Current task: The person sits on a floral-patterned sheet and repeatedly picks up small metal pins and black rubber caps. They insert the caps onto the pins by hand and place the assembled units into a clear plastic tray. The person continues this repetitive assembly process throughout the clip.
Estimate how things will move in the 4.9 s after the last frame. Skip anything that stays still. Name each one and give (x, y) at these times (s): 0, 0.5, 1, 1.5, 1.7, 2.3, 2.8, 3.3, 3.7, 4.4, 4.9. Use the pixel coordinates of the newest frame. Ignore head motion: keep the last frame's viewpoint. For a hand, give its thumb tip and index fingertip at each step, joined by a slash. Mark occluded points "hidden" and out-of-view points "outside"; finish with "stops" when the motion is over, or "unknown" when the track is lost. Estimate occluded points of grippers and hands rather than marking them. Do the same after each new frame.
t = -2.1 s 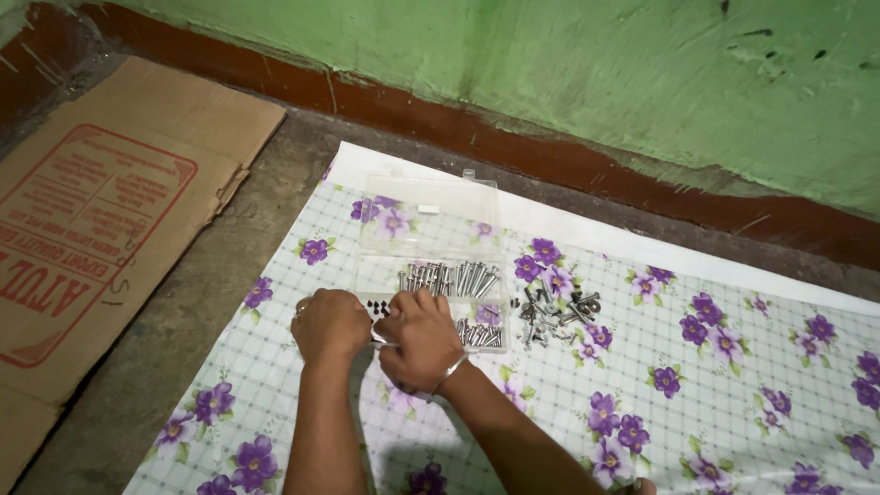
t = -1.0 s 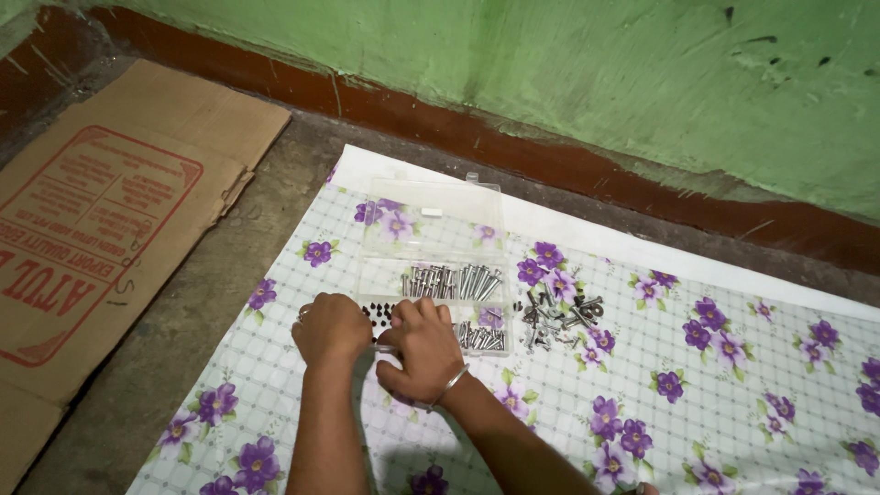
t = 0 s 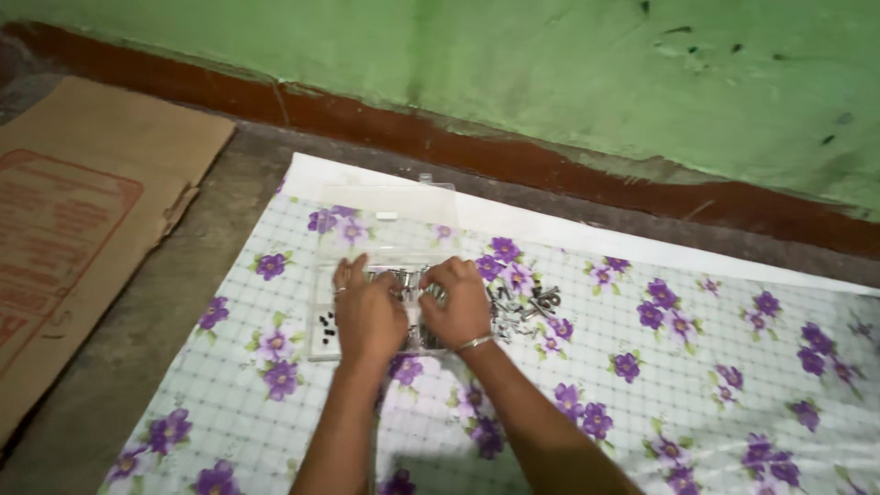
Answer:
left hand: (389, 297)/(393, 286) (506, 307)/(512, 299) (527, 302)/(529, 290) (535, 302)/(535, 288) (525, 295)/(523, 279) (401, 303)/(398, 294) (400, 298)/(397, 293) (403, 288)/(397, 282) (403, 287)/(398, 283) (404, 285)/(402, 282) (409, 288)/(405, 280)
right hand: (427, 295)/(426, 286) (545, 290)/(540, 288) (540, 290)/(547, 294) (545, 290)/(554, 292) (526, 279)/(538, 284) (408, 294)/(414, 294) (407, 291)/(412, 285) (412, 281)/(416, 280) (410, 282)/(409, 275) (410, 282)/(410, 276) (418, 282)/(415, 275)

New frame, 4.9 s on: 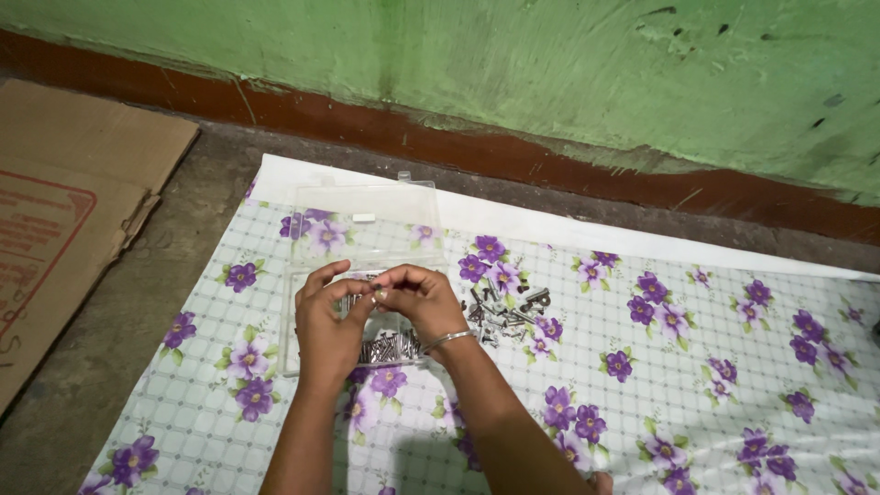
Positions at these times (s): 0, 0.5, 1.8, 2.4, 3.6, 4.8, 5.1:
small black cap: (375, 287) (376, 286) (379, 285) (379, 283) (380, 284) (365, 303) (339, 321)
small metal pin: (373, 289) (373, 289) (376, 289) (376, 287) (377, 288) (362, 303) (338, 322)
left hand: (373, 300)/(369, 291) (374, 299)/(371, 290) (376, 295)/(375, 288) (375, 296)/(375, 288) (375, 297)/(375, 291) (356, 301)/(355, 297) (334, 324)/(332, 325)
right hand: (383, 293)/(380, 286) (385, 293)/(382, 284) (385, 291)/(387, 285) (386, 291)/(386, 283) (383, 291)/(386, 285) (371, 303)/(369, 295) (350, 323)/(343, 313)

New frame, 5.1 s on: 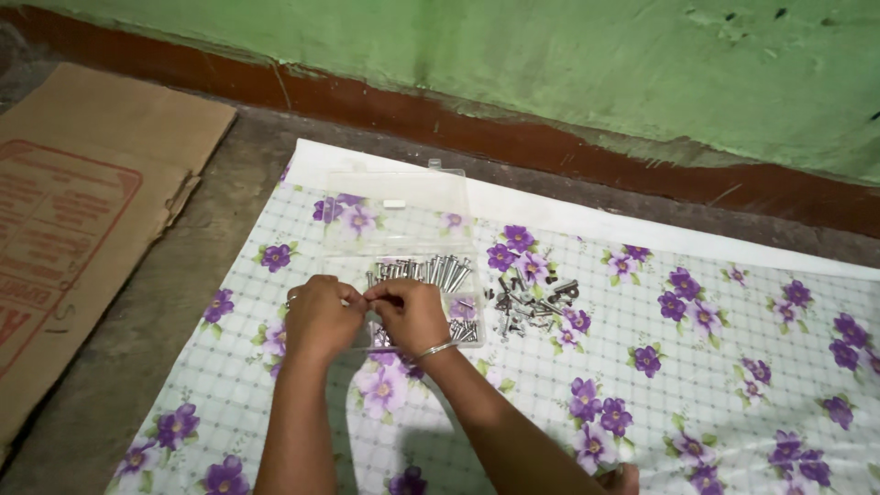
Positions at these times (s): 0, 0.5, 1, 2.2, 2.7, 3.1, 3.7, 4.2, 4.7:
left hand: (361, 304)/(359, 306) (351, 327)/(327, 321) (365, 321)/(324, 323) (497, 287)/(506, 275) (519, 277)/(516, 274) (496, 258)/(497, 250) (380, 288)/(375, 285) stops
right hand: (376, 304)/(370, 294) (359, 330)/(353, 326) (361, 336)/(351, 329) (526, 272)/(521, 267) (524, 277)/(523, 272) (510, 260)/(509, 256) (391, 284)/(389, 274) stops

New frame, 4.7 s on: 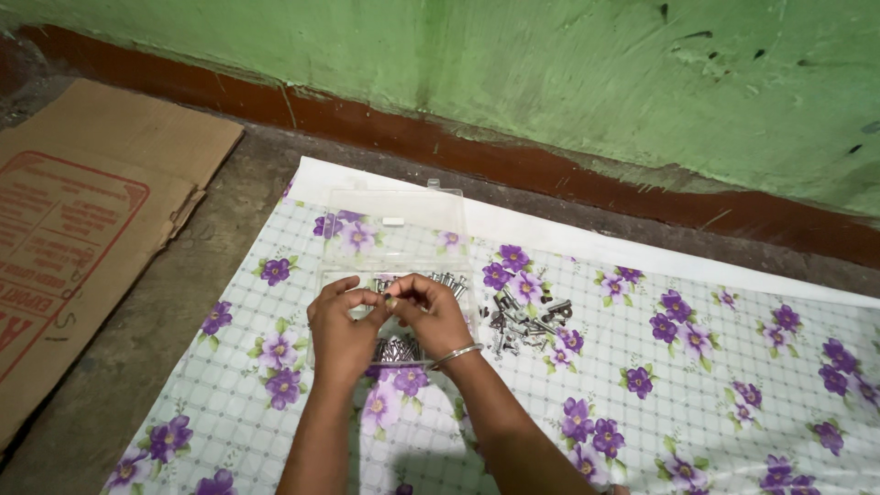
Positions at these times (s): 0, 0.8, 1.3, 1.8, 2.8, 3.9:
small black cap: (386, 296) (388, 297) (392, 296) (392, 295) (355, 327) hidden
left hand: (388, 308)/(381, 302) (389, 307)/(381, 302) (390, 307)/(383, 301) (391, 307)/(383, 301) (341, 331)/(344, 328) (335, 333)/(317, 337)
right hand: (391, 303)/(388, 298) (391, 304)/(391, 297) (393, 303)/(396, 298) (393, 303)/(394, 298) (372, 330)/(367, 325) (343, 338)/(334, 330)

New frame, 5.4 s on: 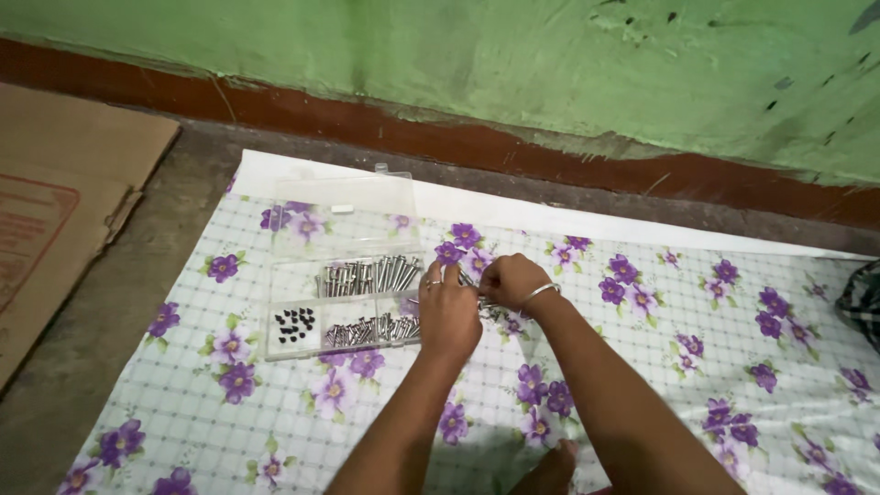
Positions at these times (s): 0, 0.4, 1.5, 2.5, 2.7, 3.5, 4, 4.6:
left hand: (464, 307)/(467, 301) (476, 297)/(475, 289) (379, 276)/(373, 272) (372, 265)/(365, 259) (368, 265)/(365, 257) (369, 266)/(367, 259) (368, 267)/(367, 259) (358, 279)/(356, 272)
right hand: (486, 291)/(486, 287) (488, 288)/(486, 285) (387, 271)/(381, 264) (378, 262)/(375, 255) (378, 261)/(375, 254) (378, 262)/(374, 257) (378, 264)/(376, 258) (372, 270)/(371, 269)

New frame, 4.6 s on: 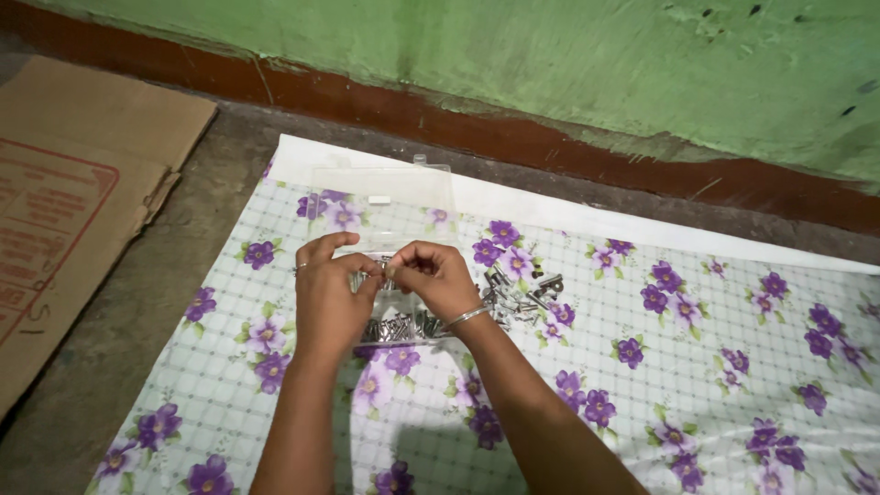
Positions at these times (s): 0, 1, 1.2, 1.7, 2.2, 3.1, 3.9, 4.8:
small black cap: (385, 267) (346, 304) (346, 304) hidden hidden hidden hidden hidden
left hand: (377, 281)/(375, 274) (332, 310)/(343, 315) (343, 311)/(336, 314) (350, 313)/(339, 312) (351, 313)/(341, 315) (361, 299)/(365, 291) (526, 294)/(532, 292) (515, 270)/(513, 273)
right hand: (392, 272)/(391, 270) (356, 312)/(356, 307) (358, 316)/(355, 310) (360, 322)/(355, 316) (358, 325)/(354, 316) (399, 291)/(397, 284) (557, 291)/(553, 289) (528, 267)/(527, 267)

